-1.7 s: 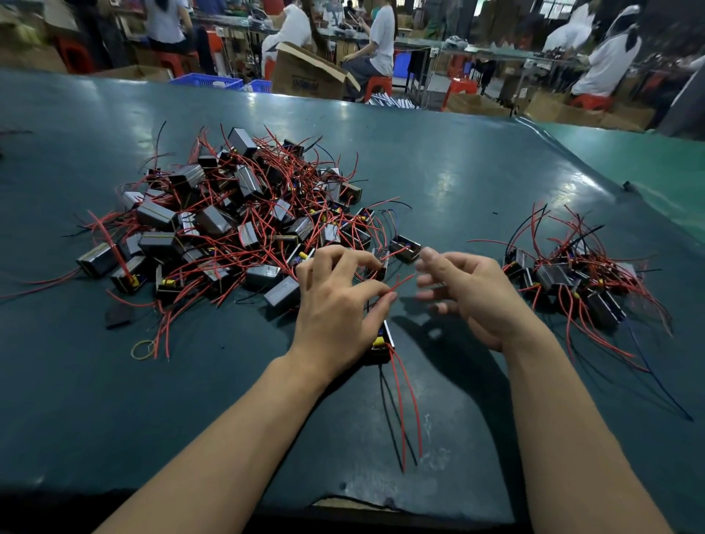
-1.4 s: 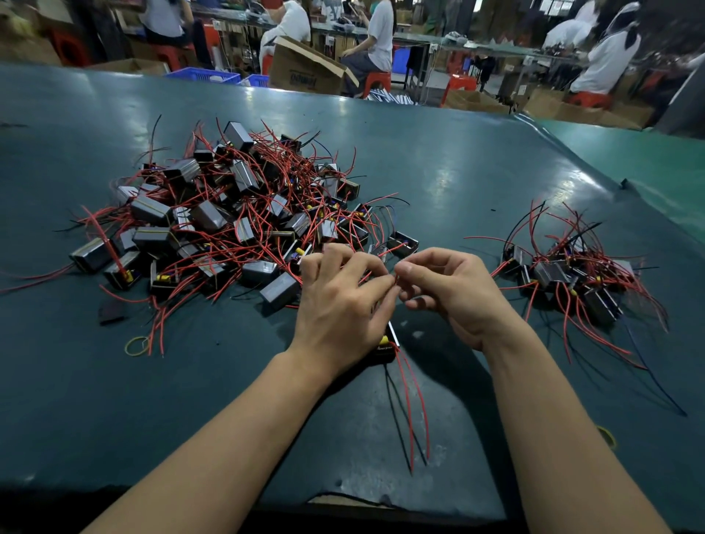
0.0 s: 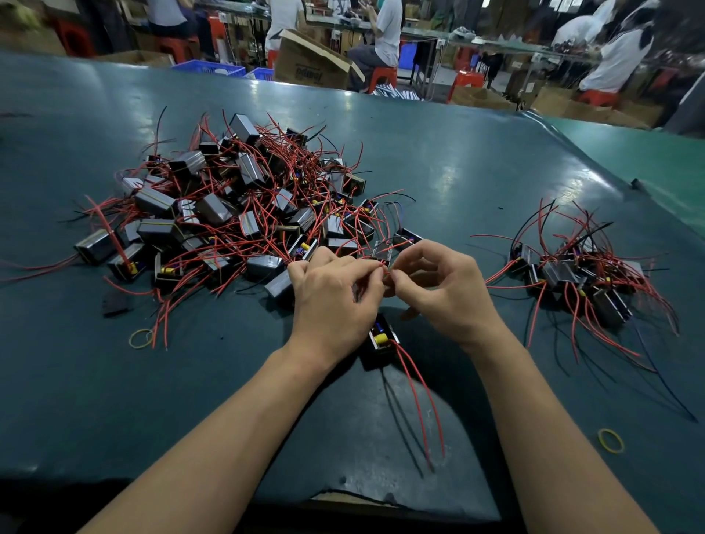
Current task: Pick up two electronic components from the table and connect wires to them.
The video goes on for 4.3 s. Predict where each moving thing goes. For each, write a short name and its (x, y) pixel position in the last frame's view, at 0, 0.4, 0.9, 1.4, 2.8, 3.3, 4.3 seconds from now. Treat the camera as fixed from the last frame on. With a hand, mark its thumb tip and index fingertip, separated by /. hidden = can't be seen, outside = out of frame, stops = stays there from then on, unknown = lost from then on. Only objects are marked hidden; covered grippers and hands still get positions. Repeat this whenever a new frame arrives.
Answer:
black component pair with red wires: (380, 337) (380, 338) (381, 349) (385, 351) (377, 340) stops
left hand: (382, 267)/(388, 269) (387, 266)/(394, 257) (387, 278)/(389, 291) (389, 283)/(393, 295) (382, 276)/(380, 282) (382, 275)/(377, 281) (387, 272)/(388, 261)
right hand: (389, 274)/(394, 273) (395, 267)/(392, 264) (393, 272)/(395, 272) (397, 276)/(396, 277) (397, 264)/(400, 287) (399, 266)/(402, 291) (396, 270)/(407, 285)

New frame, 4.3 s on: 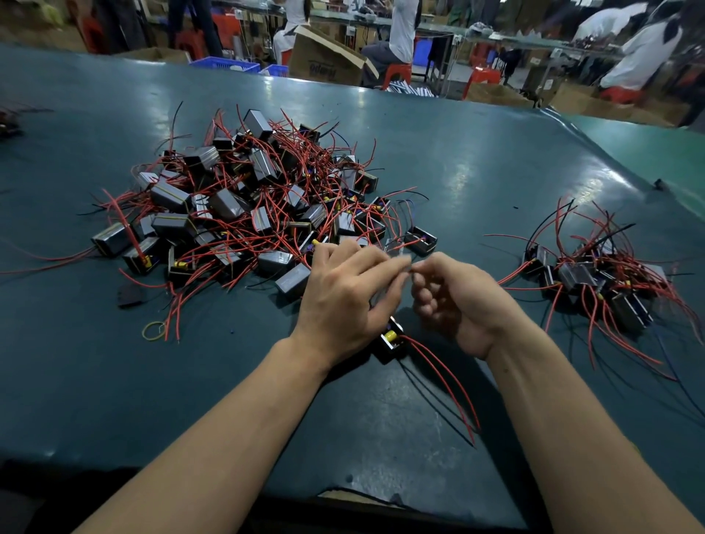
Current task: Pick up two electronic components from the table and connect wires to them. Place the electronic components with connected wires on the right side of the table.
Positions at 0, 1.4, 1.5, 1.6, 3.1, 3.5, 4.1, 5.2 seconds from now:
black component pair with red wires: (390, 337) (405, 318) (447, 307) (493, 292) hidden (545, 288) stops
black box component with red and black wires: hidden hidden hidden hidden hidden hidden (336, 164) (424, 282)
grey box component with red wires: (293, 280) hidden hidden hidden (337, 262) hidden hidden (351, 279)
open black box component with wires: (420, 240) (420, 240) (420, 240) (420, 240) (385, 208) (394, 211) stops
left hand: (399, 270)/(400, 259) (350, 242)/(359, 285) (355, 259)/(347, 281) (365, 273)/(355, 279) (345, 268)/(334, 251) unknown
right hand: (408, 268)/(419, 284) (389, 318)/(428, 294) (431, 312)/(472, 288) (475, 300)/(524, 267) (386, 187)/(406, 191) (228, 231)/(246, 205) (319, 171)/(335, 156) (430, 263)/(425, 268)

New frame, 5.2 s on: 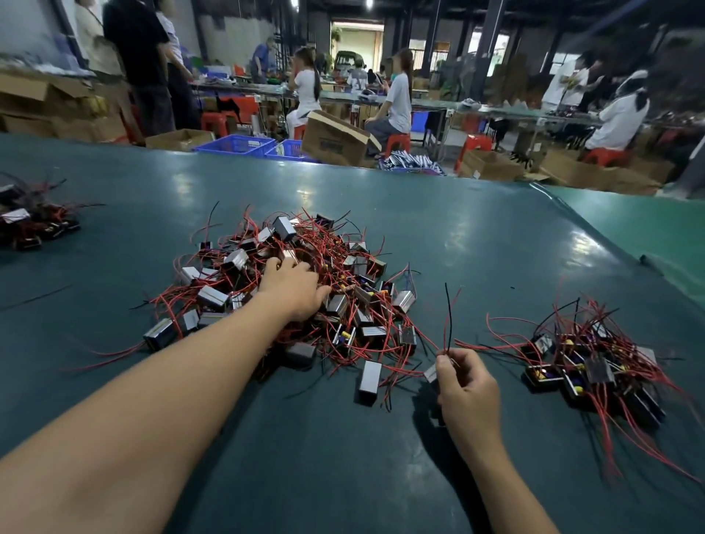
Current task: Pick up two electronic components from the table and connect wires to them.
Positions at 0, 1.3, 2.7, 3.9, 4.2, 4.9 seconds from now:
black box component with red and black wires: (434, 375) (436, 378) (468, 403) (405, 452) (391, 457) (399, 469)
black box component with red and black wires: hidden (335, 240) (376, 433) (383, 436) (374, 434) (380, 455)
left hand: (328, 283)/(314, 267) (325, 247)/(321, 232) (388, 389)/(383, 382) (393, 377)/(395, 369) (393, 381)/(395, 373) (393, 395)/(396, 388)
right hand: (438, 357)/(434, 363) (441, 359)/(438, 363) (452, 378)/(448, 350) (401, 379)/(398, 369) (390, 386)/(398, 380) (395, 374)/(399, 375)

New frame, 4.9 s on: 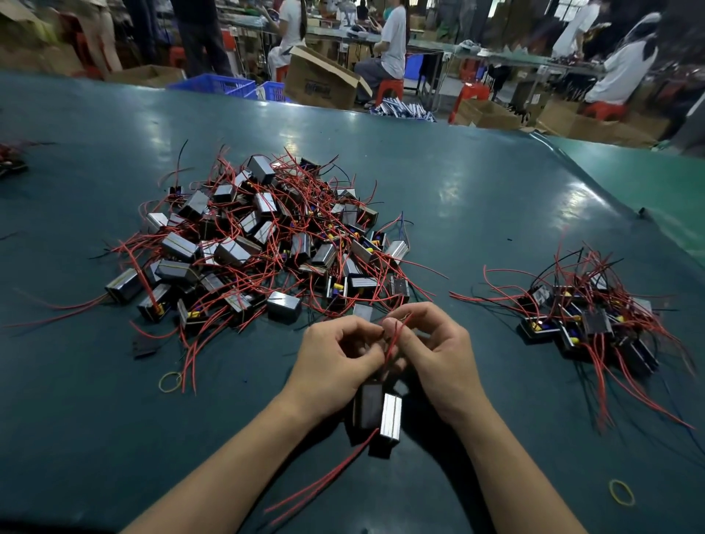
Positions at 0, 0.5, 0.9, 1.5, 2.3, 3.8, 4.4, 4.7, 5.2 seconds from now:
black box component with red and black wires: (389, 420) (391, 419) (391, 418) (392, 419) (385, 411) (383, 393) (377, 389) stops
black box component with red and black wires: (369, 405) (368, 407) (368, 408) (369, 411) (364, 401) (351, 397) stops
left hand: (384, 346)/(387, 339) (371, 346)/(374, 344) (377, 347)/(385, 345) (375, 349)/(384, 346) (376, 336)/(383, 334) (371, 327)/(376, 323) (365, 325)/(371, 319) (369, 327)/(373, 323) (373, 334)/(380, 331)
right hand: (386, 324)/(391, 325) (396, 324)/(396, 323) (387, 335)/(385, 327) (404, 326)/(409, 348) (397, 327)/(392, 332) (386, 320)/(386, 314) (390, 327)/(389, 325) (392, 323)/(393, 325) (392, 321)/(391, 321)

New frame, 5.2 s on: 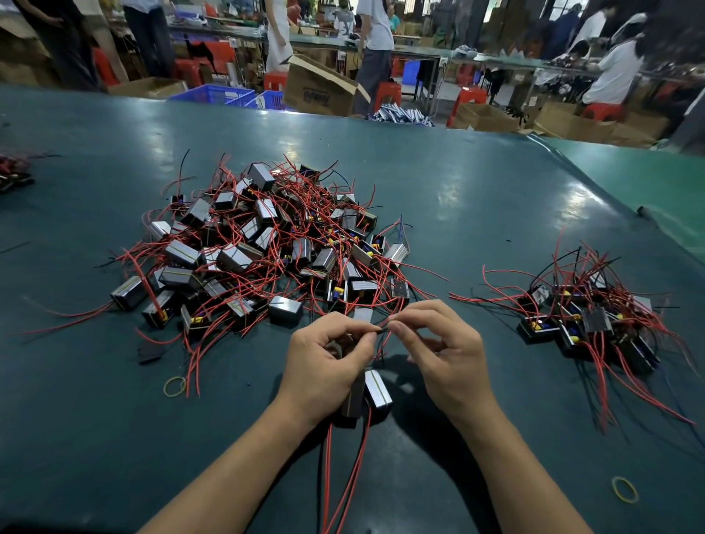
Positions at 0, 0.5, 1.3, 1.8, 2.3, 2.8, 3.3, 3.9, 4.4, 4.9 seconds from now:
black box component with red and black wires: (354, 396) (355, 398) (350, 395) (356, 401) (350, 397) (351, 392) (349, 379) (352, 379) (348, 385) (346, 392)
left hand: (373, 336)/(379, 333) (374, 336)/(383, 331) (368, 335)/(376, 329) (376, 333)/(384, 327) (372, 333)/(378, 329) (368, 321)/(373, 315) (355, 317)/(363, 308) (354, 325)/(366, 319) (373, 326)/(377, 307) (375, 335)/(382, 323)
right hand: (391, 323)/(390, 323) (392, 325)/(400, 348) (394, 334)/(392, 332) (396, 327)/(402, 346) (393, 334)/(392, 327) (409, 307)/(406, 335) (362, 359)/(362, 342) (379, 329)/(382, 316) (372, 327)/(378, 327) (399, 320)/(404, 326)

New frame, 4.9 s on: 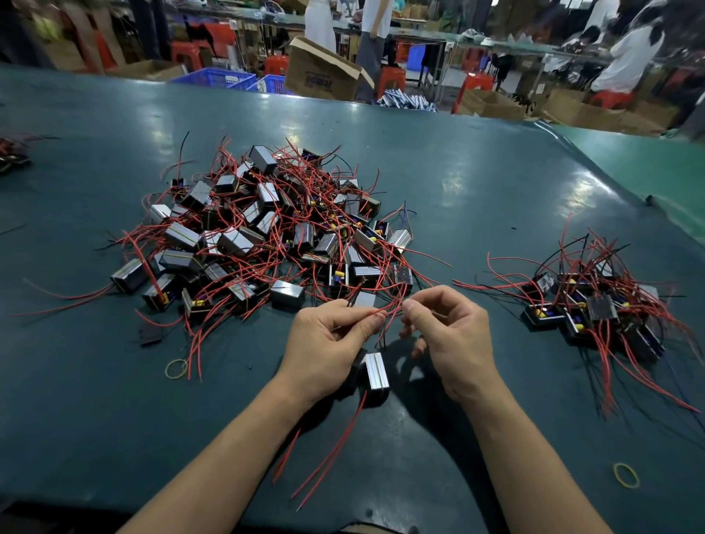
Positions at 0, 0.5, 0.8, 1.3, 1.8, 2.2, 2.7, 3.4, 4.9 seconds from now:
black box component with red and black wires: (376, 373) (368, 361) stops
left hand: (378, 319)/(386, 306) (368, 317)/(375, 310) (381, 314)/(390, 310) (370, 314)/(383, 309) (368, 317)/(375, 314) (368, 319)/(374, 320) (370, 319)/(376, 320) (378, 325)/(381, 325) (378, 321)/(384, 320)
right hand: (403, 304)/(408, 310) (421, 297)/(420, 303) (388, 312)/(391, 321) (395, 322)/(390, 318) (395, 316)/(393, 318) (393, 316)/(389, 312) (395, 322)/(392, 323) (396, 324)/(391, 333) (394, 310)/(398, 328)

